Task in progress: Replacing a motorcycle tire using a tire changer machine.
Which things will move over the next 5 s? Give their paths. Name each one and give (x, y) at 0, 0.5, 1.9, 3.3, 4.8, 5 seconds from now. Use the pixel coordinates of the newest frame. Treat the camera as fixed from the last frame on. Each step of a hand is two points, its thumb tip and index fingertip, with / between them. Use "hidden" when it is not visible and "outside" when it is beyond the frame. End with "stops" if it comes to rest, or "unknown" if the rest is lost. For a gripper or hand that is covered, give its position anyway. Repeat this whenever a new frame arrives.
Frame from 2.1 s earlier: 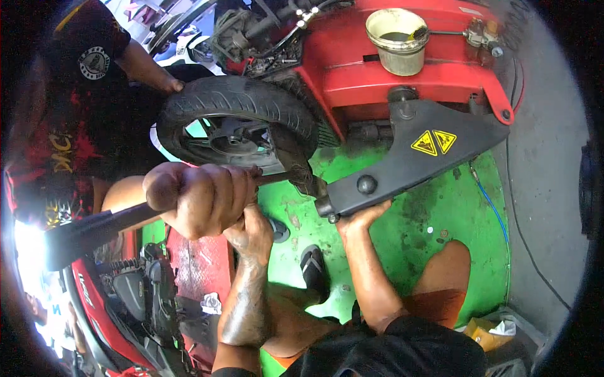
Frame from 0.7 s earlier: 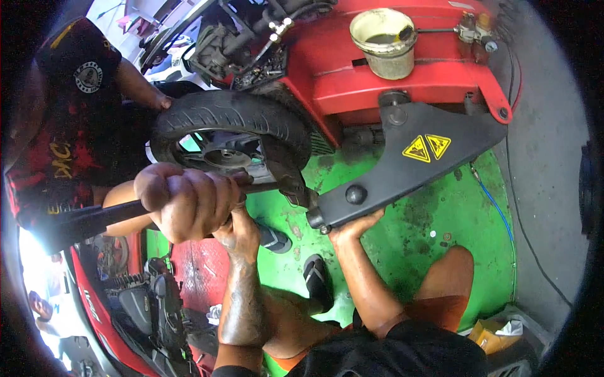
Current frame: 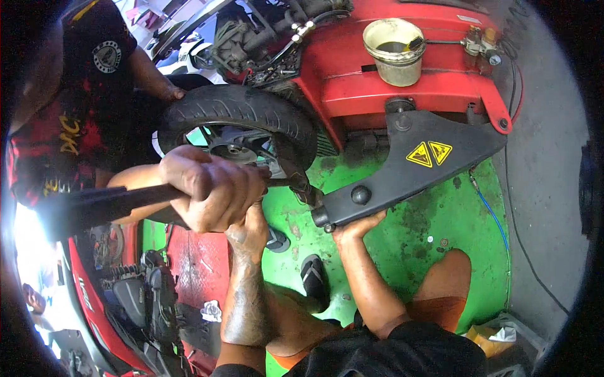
bead breaker lever with curved blade: (179, 190) (171, 214) (207, 233) stops
left hand: (254, 190)/(246, 174) (257, 189)/(254, 174) (285, 249)/(270, 233) (255, 226)/(250, 210) (230, 246)/(210, 215) (225, 243)/(209, 215)
right hand: (387, 203)/(370, 183) (387, 199)/(369, 178) (406, 177)/(410, 170) (350, 195)/(359, 169) (502, 75)/(508, 72) (514, 53)/(525, 41)

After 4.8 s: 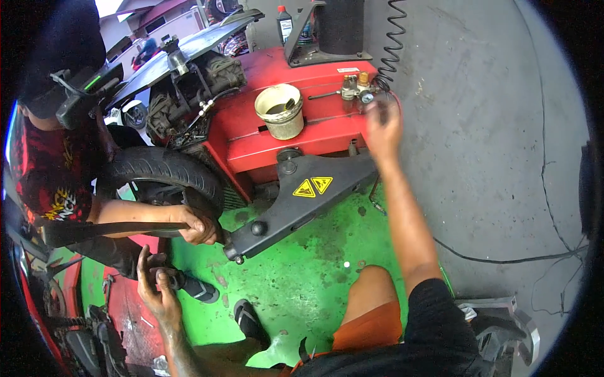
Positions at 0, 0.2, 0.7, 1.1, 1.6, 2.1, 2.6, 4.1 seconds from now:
red air hose: (396, 124) (396, 124) (396, 124) (396, 124) (413, 130) (427, 135) (404, 121) (404, 121)
black coiled air hose: (393, 45) (393, 45) (403, 37) (396, 34) stops
left hand: (161, 267)/(145, 245) (158, 267)/(144, 247) (156, 270)/(146, 251) (158, 267)/(148, 249) (164, 271)/(153, 253) (166, 270)/(155, 252) (156, 267)/(148, 251) (144, 270)/(120, 256)
right hand: (368, 108)/(378, 103) (391, 85)/(404, 71) (398, 79)/(406, 65) (402, 90)/(414, 78) (403, 98)/(400, 109) (413, 88)/(420, 94) (397, 167)/(397, 165) (248, 233)/(259, 224)

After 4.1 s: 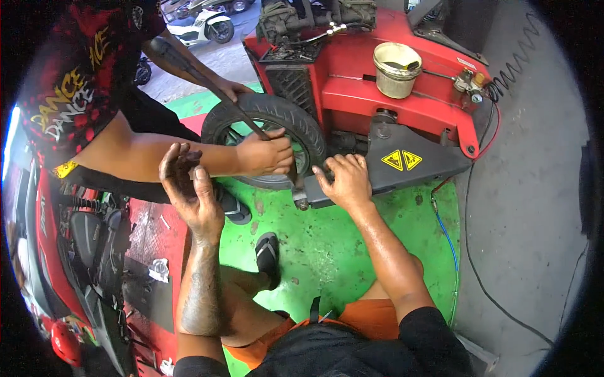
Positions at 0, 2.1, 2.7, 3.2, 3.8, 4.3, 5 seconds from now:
black bead breaker arm with yellow warning stickers: (394, 164) (403, 185) (404, 189) (407, 190) (406, 190) (408, 191) (410, 193)
bead breaker lever with curved blade: (241, 113) (241, 113) (215, 197) (225, 246) (274, 345) (313, 359) (353, 321)
right hand: (317, 171)/(330, 167) (328, 211)/(341, 208) (334, 220)/(345, 214) (337, 220)/(349, 215) (337, 232)/(351, 222) (337, 241)/(345, 222) (325, 329)/(341, 305)

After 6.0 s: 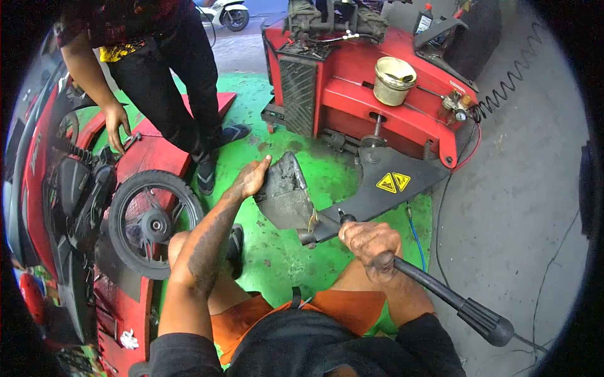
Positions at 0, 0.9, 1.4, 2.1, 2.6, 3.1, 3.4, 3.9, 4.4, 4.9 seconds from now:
black bead breaker arm with yellow warning stickers: (389, 187) (394, 189) (405, 191) (409, 189) (398, 202) (408, 190) stops
bead breaker lever with curved blade: (401, 266) (422, 254) (437, 244) (433, 210) (409, 162) (428, 168) (431, 166) (445, 182) (421, 164) (390, 143)
left hand: (269, 155)/(266, 170) (274, 177)/(268, 198) (289, 187)/(285, 216) (242, 184)/(250, 175) (218, 244)/(218, 224) (220, 242)/(215, 221) (200, 216)/(196, 198) (230, 198)/(231, 186) (210, 197)/(210, 185) (166, 242)/(160, 229)
right hand: (395, 263)/(375, 261) (447, 226)/(422, 257) (458, 204)/(438, 237) (437, 174)/(423, 208) (395, 133)/(395, 162) (407, 135)/(404, 163) (412, 135)/(405, 159) (423, 156)/(420, 167) (402, 141)/(392, 161) (383, 132)/(376, 157)

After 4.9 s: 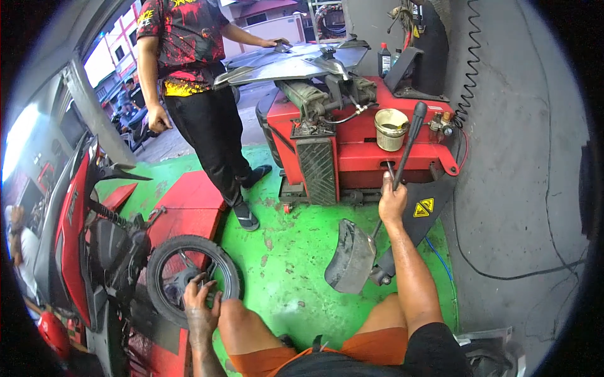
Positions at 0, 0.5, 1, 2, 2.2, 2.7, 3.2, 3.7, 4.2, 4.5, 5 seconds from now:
bead breaker lever with curved blade: (396, 179) (396, 182) (392, 187) (393, 188) (397, 187) (392, 190) (381, 188) (386, 191) (390, 193) (392, 189) (395, 181)
left hand: (218, 296)/(212, 284) (200, 337)/(191, 322) (240, 331)/(232, 321) (217, 330)/(212, 326) (226, 348)/(223, 347) (240, 363)/(238, 362) (234, 342)/(237, 343) (244, 319)/(244, 318) (221, 349)/(218, 348) (230, 359)/(228, 357) (238, 358)/(236, 357)
right hand: (387, 173)/(386, 195) (384, 171)/(383, 192) (388, 169)/(386, 187) (417, 83)/(416, 100) (419, 81)/(417, 99) (413, 83)/(414, 94) (401, 87)/(403, 87) (397, 80)/(394, 88) (407, 87)/(403, 90) (411, 82)/(409, 89) (413, 86)/(411, 97)

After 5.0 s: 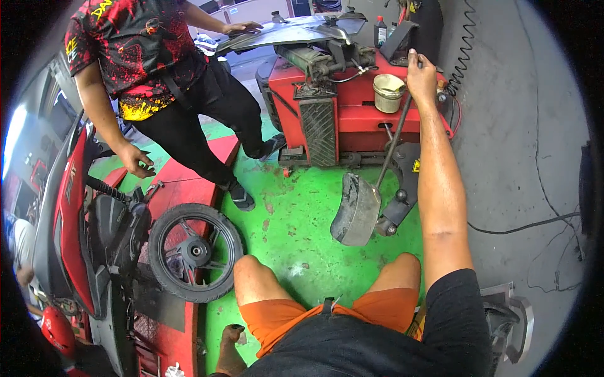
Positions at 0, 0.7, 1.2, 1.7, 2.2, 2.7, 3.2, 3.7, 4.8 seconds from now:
black bead breaker arm with yellow warning stickers: (411, 170) (411, 170) (411, 170) (411, 170) (411, 170) (411, 170) (413, 164) (410, 161) (407, 156)
bead breaker lever with curved blade: (397, 132) (395, 138) (404, 146) (453, 185) (388, 132) (388, 132) (388, 132) (367, 114) (358, 100)
left hand: (245, 328)/(243, 327) (243, 331)/(245, 332) (243, 335)/(243, 335) (244, 334)/(246, 333) (244, 332)/(243, 331) (229, 323)/(226, 322) (234, 322)/(233, 322) (234, 322)/(231, 322) (273, 176)/(268, 165)
right hand: (411, 51)/(409, 61) (410, 49)/(408, 57) (441, 53)/(434, 67) (543, 178)/(533, 165) (400, 198)/(402, 190) (382, 221)/(391, 209) (374, 208)/(378, 203) (363, 196)/(367, 194) (342, 172)/(349, 166)

